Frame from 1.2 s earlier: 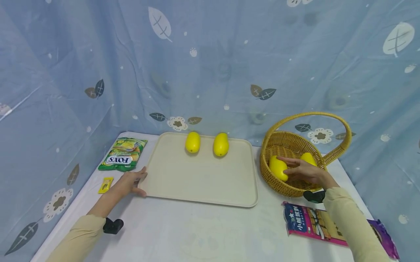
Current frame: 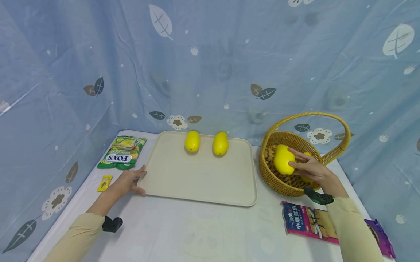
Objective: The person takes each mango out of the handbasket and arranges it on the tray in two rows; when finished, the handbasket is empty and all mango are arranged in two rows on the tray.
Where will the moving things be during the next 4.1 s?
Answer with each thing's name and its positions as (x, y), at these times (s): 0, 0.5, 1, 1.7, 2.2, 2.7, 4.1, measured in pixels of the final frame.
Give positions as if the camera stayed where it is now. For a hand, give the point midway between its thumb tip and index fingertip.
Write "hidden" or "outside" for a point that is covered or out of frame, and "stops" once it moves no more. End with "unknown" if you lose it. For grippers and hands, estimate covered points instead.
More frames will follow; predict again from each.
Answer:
yellow mango: (284, 159) (286, 159) (282, 161) (261, 166) (245, 168) (234, 166) (216, 168)
right hand: (290, 155) (295, 155) (290, 157) (269, 162) (251, 164) (240, 163) (220, 165)

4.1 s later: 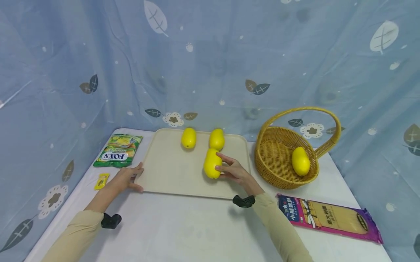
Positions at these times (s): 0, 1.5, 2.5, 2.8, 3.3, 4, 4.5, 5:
yellow mango: (213, 164) (187, 165) stops
right hand: (216, 161) (189, 161) (188, 161) (188, 161) (191, 159) (221, 155) (246, 152) (283, 151)

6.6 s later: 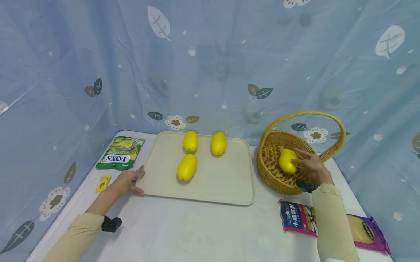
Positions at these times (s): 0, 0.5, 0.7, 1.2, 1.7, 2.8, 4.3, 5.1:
yellow mango: (287, 161) (286, 161) (288, 162) (284, 162) (282, 162) (280, 156) (265, 160) (242, 166)
right hand: (294, 155) (292, 158) (293, 159) (292, 159) (288, 160) (284, 157) (272, 163) (247, 166)

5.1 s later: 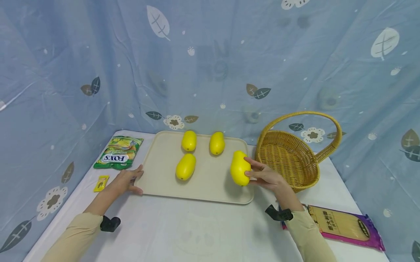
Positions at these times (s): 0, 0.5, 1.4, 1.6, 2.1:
yellow mango: (240, 168) (232, 172) (219, 170) (217, 169) (213, 168)
right hand: (245, 167) (237, 171) (223, 169) (220, 167) (216, 166)

